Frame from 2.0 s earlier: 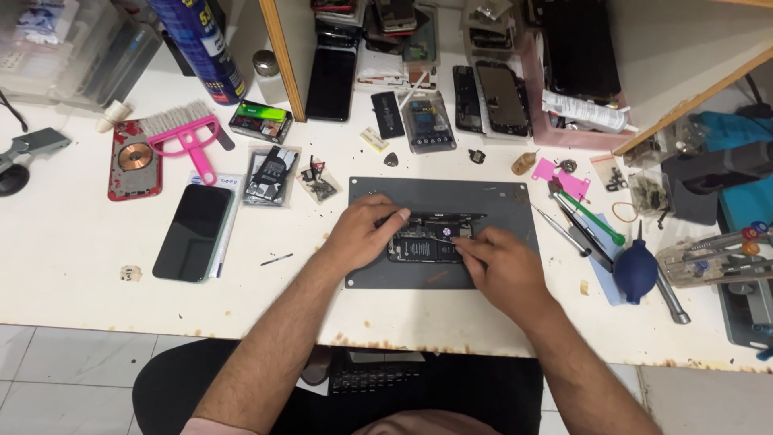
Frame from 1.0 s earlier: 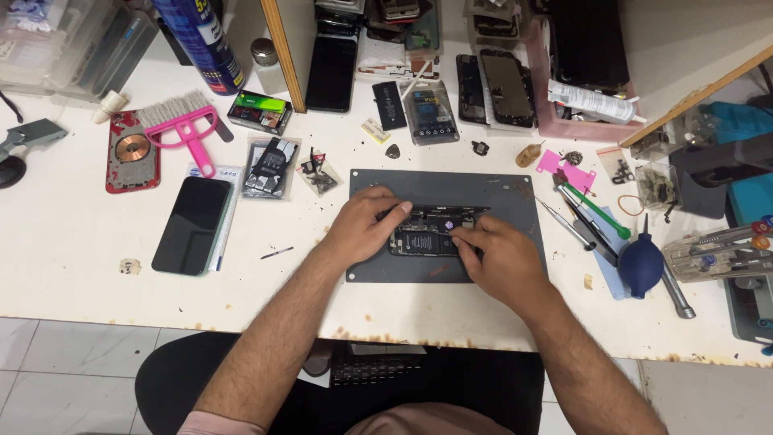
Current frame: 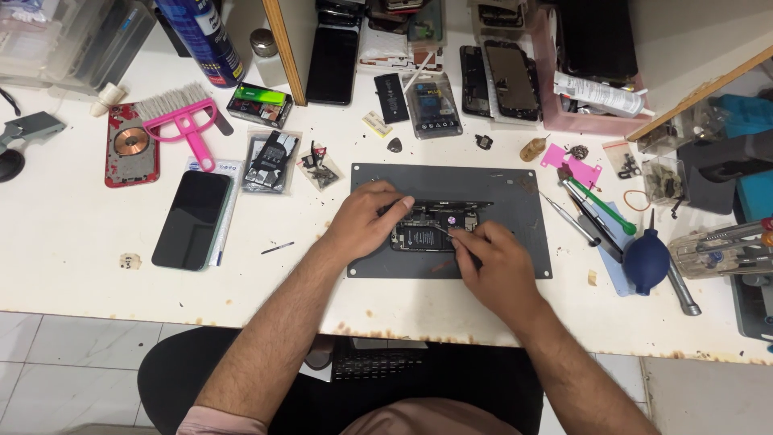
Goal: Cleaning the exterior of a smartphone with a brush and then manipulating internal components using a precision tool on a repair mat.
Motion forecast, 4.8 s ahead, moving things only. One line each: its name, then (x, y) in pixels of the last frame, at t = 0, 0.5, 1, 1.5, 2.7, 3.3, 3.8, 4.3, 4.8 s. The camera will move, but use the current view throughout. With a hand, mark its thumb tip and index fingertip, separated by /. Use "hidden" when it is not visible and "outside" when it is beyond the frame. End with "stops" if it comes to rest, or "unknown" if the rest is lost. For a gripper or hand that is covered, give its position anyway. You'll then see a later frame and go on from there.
metal tweezers: (451, 234) (451, 230) (449, 228) (448, 227) (450, 224) (449, 223) (450, 223) (426, 264) (410, 262)
right hand: (459, 241)/(453, 232) (456, 235)/(455, 224) (457, 233)/(454, 222) (461, 234)/(449, 225) (454, 235)/(444, 225) (450, 232)/(435, 223) (451, 229)/(433, 223) (422, 247)/(421, 236) (419, 231)/(419, 229)

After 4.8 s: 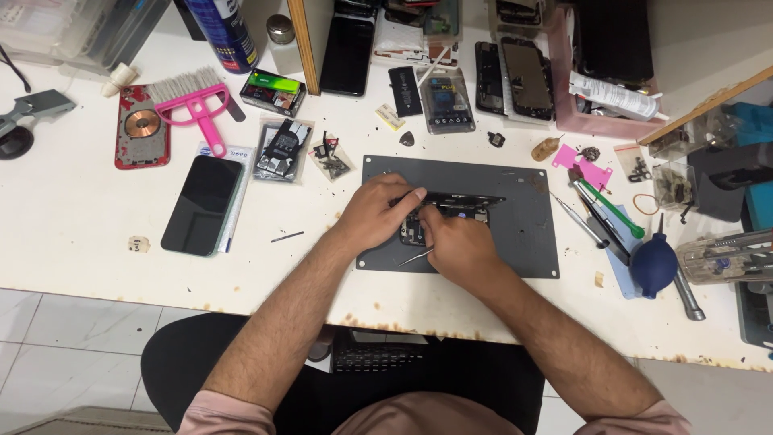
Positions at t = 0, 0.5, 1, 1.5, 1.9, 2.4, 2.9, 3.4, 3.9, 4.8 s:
right hand: (429, 226)/(429, 224) (432, 240)/(427, 215) (435, 238)/(429, 212) (432, 242)/(427, 216) (427, 229)/(425, 222) (426, 229)/(426, 223) (427, 229)/(426, 223) (432, 238)/(428, 218) (433, 224)/(428, 214) (426, 227)/(425, 222)

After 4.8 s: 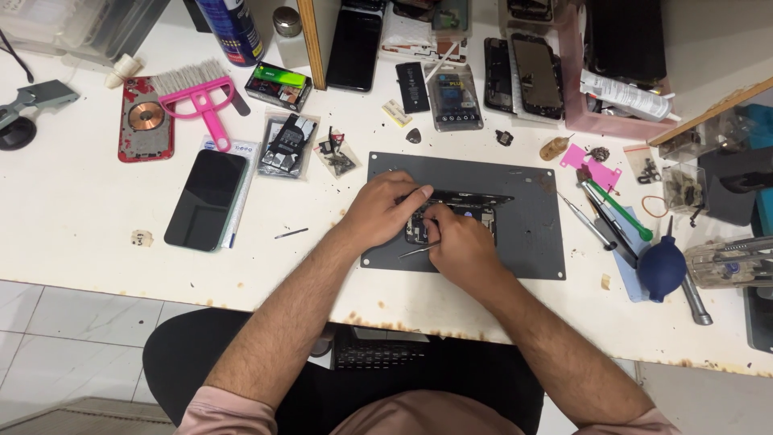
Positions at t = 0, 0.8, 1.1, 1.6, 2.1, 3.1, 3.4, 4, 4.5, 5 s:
metal tweezers: (424, 249) (425, 252) (421, 250) (420, 251) (488, 235) (513, 216) stops
silver SIM card tray: hidden hidden hidden hidden hidden hidden (401, 185) (400, 184) (392, 165) (388, 152)
left hand: (431, 187)/(428, 198) (430, 187)/(428, 199) (430, 187)/(428, 200) (431, 188)/(428, 199) (431, 187)/(428, 199) (411, 177)/(423, 186) (385, 182)/(395, 173) (396, 197)/(392, 187) (382, 171)/(383, 172) (383, 166)/(383, 156)
right hand: (432, 225)/(430, 219) (422, 227)/(423, 222) (422, 224)/(422, 219) (421, 223)/(424, 220) (483, 211)/(490, 199) (498, 199)/(500, 193) stops

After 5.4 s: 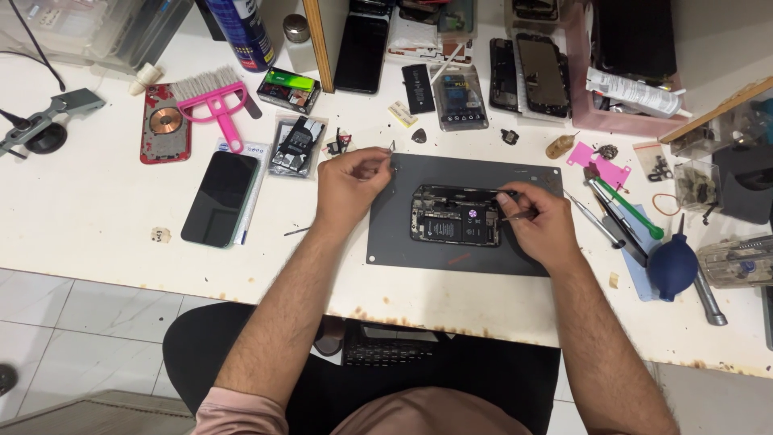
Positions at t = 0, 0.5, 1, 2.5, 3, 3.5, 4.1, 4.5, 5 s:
silver SIM card tray: (393, 147) (397, 148) (396, 148) (391, 148) (387, 160) (387, 165) stops
left hand: (391, 167)/(389, 158) (390, 159)/(388, 148) (390, 156)/(386, 145) (382, 157)/(381, 148) (377, 165)/(378, 157) (373, 169)/(377, 161) (423, 210)/(440, 172) (430, 195)/(453, 178) (425, 192)/(448, 178)

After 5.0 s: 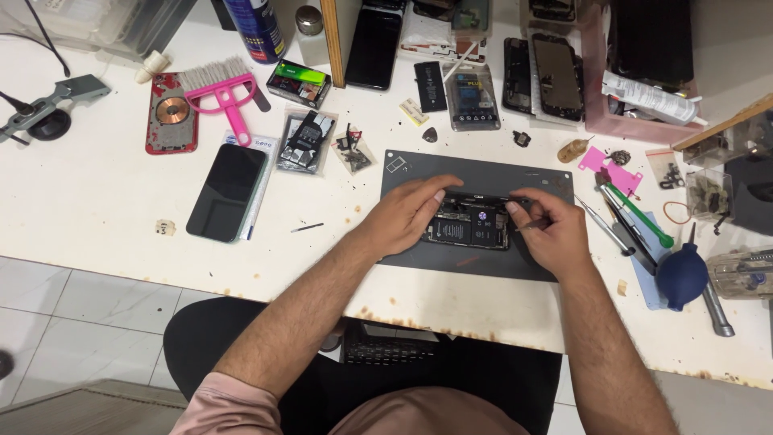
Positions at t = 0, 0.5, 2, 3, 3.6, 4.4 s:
metal tweezers: hidden hidden (464, 235) (448, 239) stops
left hand: (437, 192)/(461, 179) (438, 191)/(463, 180) (417, 223)/(464, 183) (420, 221)/(461, 183) stops
right hand: (512, 207)/(514, 197) (514, 204)/(516, 198) (476, 242)/(467, 232) (451, 248)/(454, 237) (445, 249)/(451, 237) (444, 250)/(447, 236)

